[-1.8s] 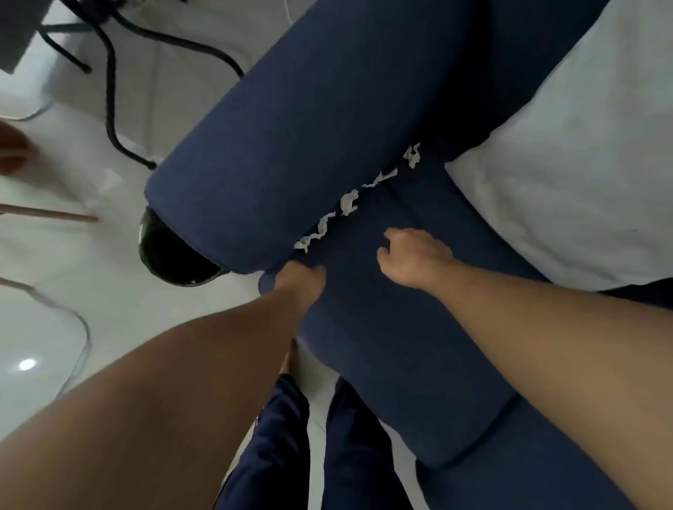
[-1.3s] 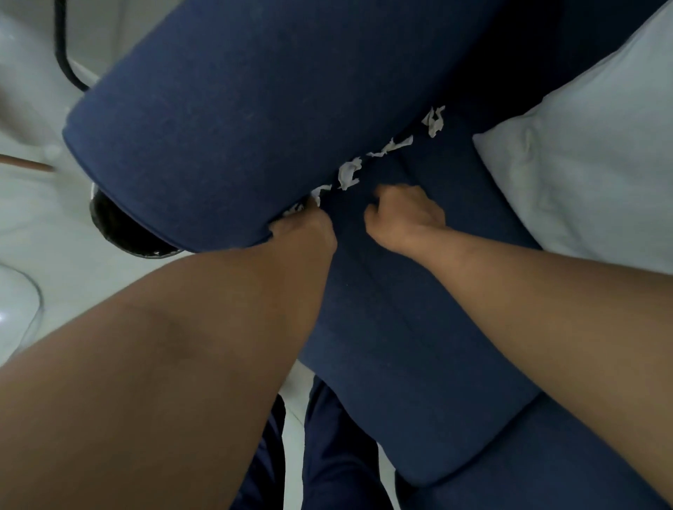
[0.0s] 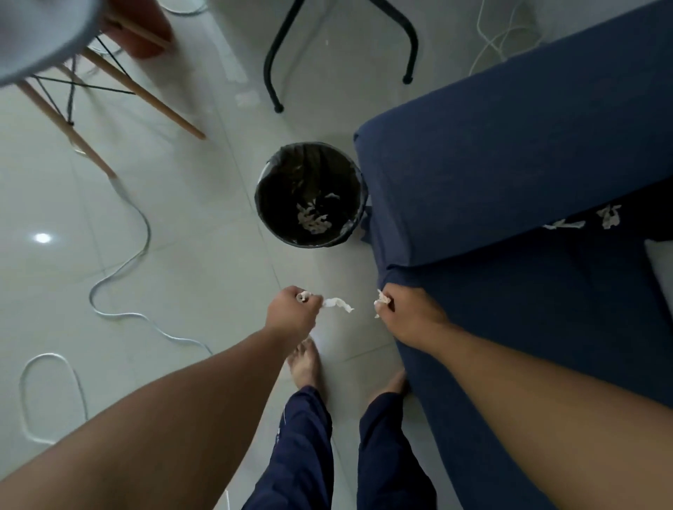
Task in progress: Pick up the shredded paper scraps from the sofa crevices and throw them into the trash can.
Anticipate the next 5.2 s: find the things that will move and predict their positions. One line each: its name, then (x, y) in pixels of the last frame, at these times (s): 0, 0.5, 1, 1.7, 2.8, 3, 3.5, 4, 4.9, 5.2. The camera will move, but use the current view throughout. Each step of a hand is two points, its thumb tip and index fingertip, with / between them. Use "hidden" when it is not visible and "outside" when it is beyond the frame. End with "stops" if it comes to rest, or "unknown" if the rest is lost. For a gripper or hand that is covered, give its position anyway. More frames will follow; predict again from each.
long twisted paper scrap: (329, 303) (279, 224) hidden hidden hidden hidden hidden hidden hidden hidden
crumpled paper scrap: (381, 302) (339, 318) (308, 236) hidden hidden hidden hidden hidden hidden hidden
thin paper strip: (565, 224) (565, 224) (565, 224) (565, 224) (565, 224) (565, 224) (565, 224) (565, 224) (570, 249) (559, 261)
left hand: (316, 299)/(313, 304) (270, 225)/(270, 229) (265, 229)/(250, 207) (262, 246)/(252, 218) (405, 317)/(391, 288) (461, 340)/(437, 318) (540, 340)/(515, 296) (578, 301)/(556, 262) (566, 245)/(557, 238) (557, 256)/(547, 256)
right hand: (380, 301)/(395, 312) (342, 320)/(353, 330) (318, 239)/(324, 244) (300, 245)/(314, 225) (534, 349)/(539, 332) (584, 375)/(587, 356) (668, 399)/(661, 381) (654, 396)/(647, 382) (668, 304)/(650, 312) (639, 222)/(639, 214)

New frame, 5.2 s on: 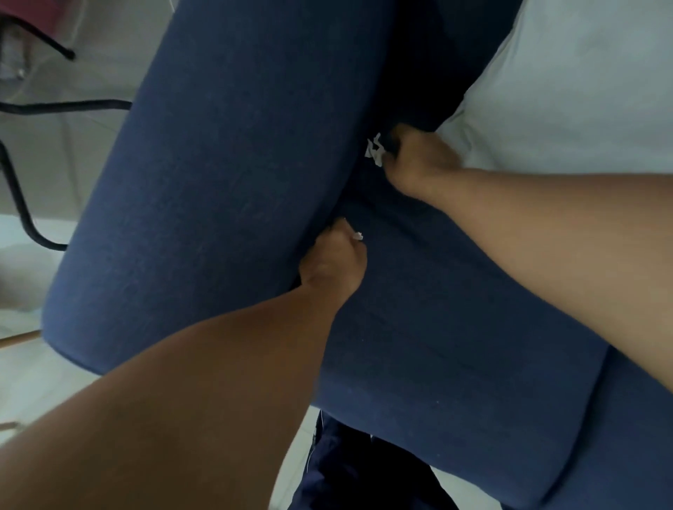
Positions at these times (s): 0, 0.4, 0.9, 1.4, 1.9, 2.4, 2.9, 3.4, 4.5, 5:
thin paper strip: (359, 237) (345, 242) (374, 244) (395, 326) (300, 413) (165, 455) (94, 405) hidden hidden hidden
crumpled paper scrap: (375, 150) (386, 163) (441, 204) (460, 293) (369, 354) (260, 436) (211, 428) (129, 392) hidden hidden
left hand: (353, 235)/(351, 236) (344, 239)/(343, 246) (372, 241)/(370, 246) (390, 326)/(387, 330) (292, 412)/(294, 418) (156, 462)/(159, 453) (84, 416)/(88, 406) (102, 439)/(92, 417) (131, 459)/(126, 429) (205, 444)/(204, 410)
right hand: (387, 151)/(389, 138) (397, 172)/(400, 167) (451, 209)/(457, 211) (464, 293)/(474, 301) (371, 357)/(385, 366) (260, 437)/(270, 445) (203, 430)/(219, 434) (123, 399)/(134, 400) (194, 428)/(213, 415) (287, 397)/(298, 369)

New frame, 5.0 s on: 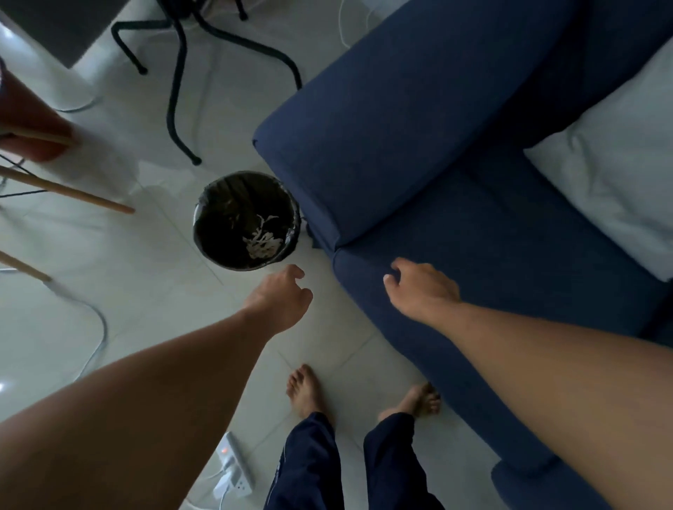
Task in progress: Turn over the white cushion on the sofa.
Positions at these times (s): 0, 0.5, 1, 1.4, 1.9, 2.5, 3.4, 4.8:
white cushion: (620, 158) (620, 158) (620, 158) (620, 158) (620, 158) (612, 179) (537, 256) (563, 256)
left hand: (304, 288)/(301, 271) (432, 270)/(423, 250) (576, 245)/(566, 217) outside outside outside (525, 281)/(530, 266) (626, 188)/(616, 159)
right hand: (390, 269)/(394, 261) (530, 281)/(535, 258) outside outside outside outside (607, 263)/(641, 247) (667, 213)/outside

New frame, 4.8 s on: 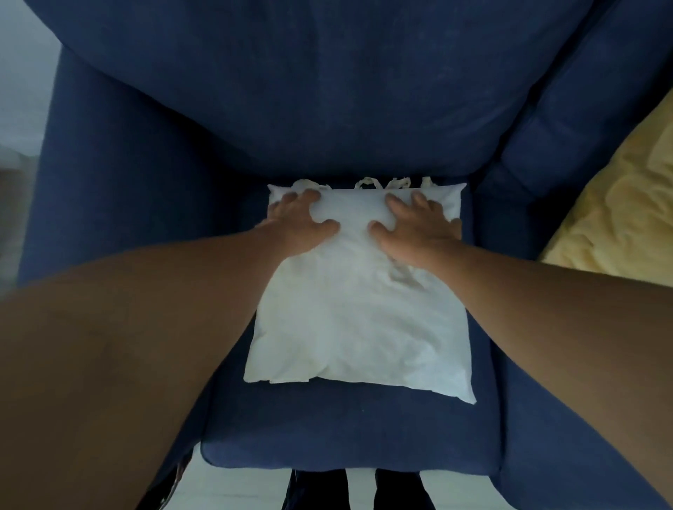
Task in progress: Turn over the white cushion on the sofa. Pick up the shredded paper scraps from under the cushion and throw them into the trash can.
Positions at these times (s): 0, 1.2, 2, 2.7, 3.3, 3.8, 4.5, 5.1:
wide paper scrap: (307, 185) (316, 189) (310, 189) (299, 187) (311, 258) (247, 360) outside outside
curled paper strip: (368, 184) (368, 184) (359, 187) (339, 188) (351, 261) (292, 337) outside outside
left hand: (336, 223)/(317, 194) (324, 192)/(294, 194) (294, 190)/(296, 186) (288, 195)/(286, 195) (299, 267)/(295, 267) (234, 381)/(239, 384) outside outside
right hand: (376, 221)/(389, 195) (366, 212)/(378, 199) (359, 186)/(369, 188) (344, 188)/(347, 189) (363, 261)/(364, 255) (297, 347)/(299, 336) outside outside

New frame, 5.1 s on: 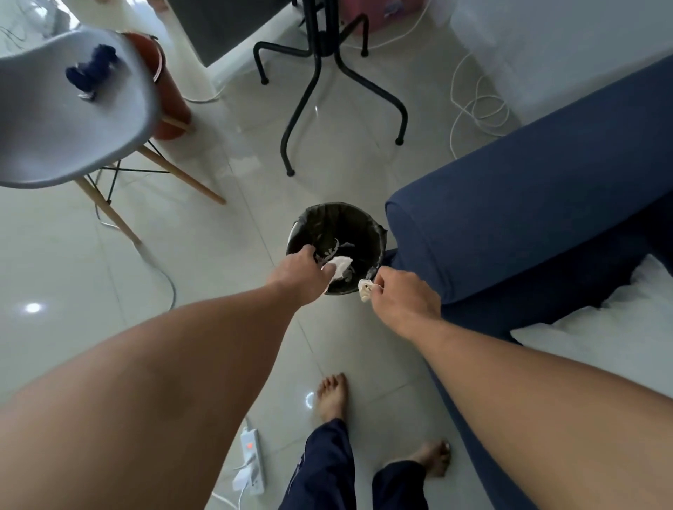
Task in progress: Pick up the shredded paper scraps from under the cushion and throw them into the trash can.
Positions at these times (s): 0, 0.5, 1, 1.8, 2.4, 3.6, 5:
wide paper scrap: (339, 267) (314, 278) (296, 287) (301, 289) (284, 292) hidden hidden
curled paper strip: (366, 289) (352, 260) (341, 251) (325, 249) (325, 249) hidden hidden
left hand: (331, 263)/(311, 254) (304, 292)/(296, 276) (304, 308)/(298, 297) (310, 306)/(304, 292) (288, 314)/(277, 304) (339, 243)/(330, 221) outside
right hand: (378, 283)/(379, 289) (363, 254)/(362, 261) (346, 253)/(343, 249) (336, 260)/(337, 258) (340, 259)/(341, 258) (445, 255)/(446, 252) outside

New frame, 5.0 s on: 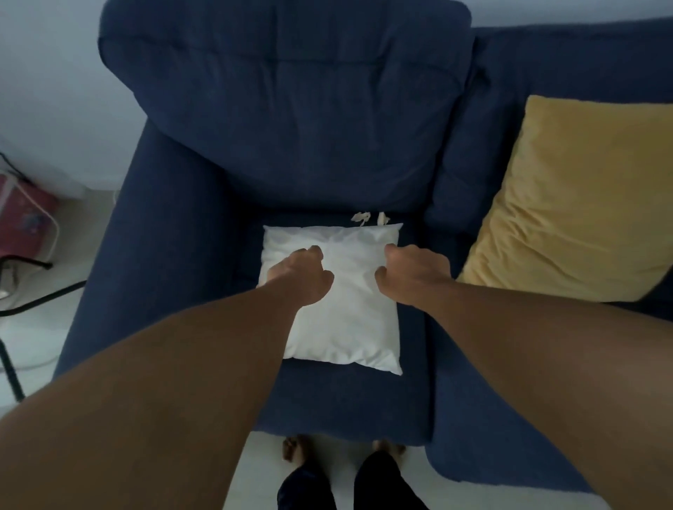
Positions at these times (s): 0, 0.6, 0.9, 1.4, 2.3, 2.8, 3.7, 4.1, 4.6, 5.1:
twisted paper scrap: (362, 218) (362, 218) (362, 218) (365, 216) (345, 222) (339, 217) (248, 268) (143, 337) (20, 481) (51, 494)
small paper wad: (383, 219) (383, 219) (383, 219) (383, 219) (376, 217) (371, 218) (290, 256) (183, 324) (32, 455) (56, 483)
left hand: (323, 267)/(318, 253) (355, 224)/(349, 222) (365, 219)/(351, 225) (364, 215)/(352, 215) (342, 222)/(336, 225) (334, 218)/(332, 221) (243, 272)/(240, 277) (134, 343)/(135, 355) (8, 497)/(14, 506) (39, 505)/(53, 509)
right hand: (385, 263)/(393, 265) (397, 238)/(401, 242) (389, 236)/(394, 241) (396, 236)/(400, 242) (377, 218)/(381, 217) (374, 218)/(376, 219) (293, 255)/(296, 253) (181, 322)/(188, 318) (24, 459)/(42, 446) (48, 485)/(63, 477)

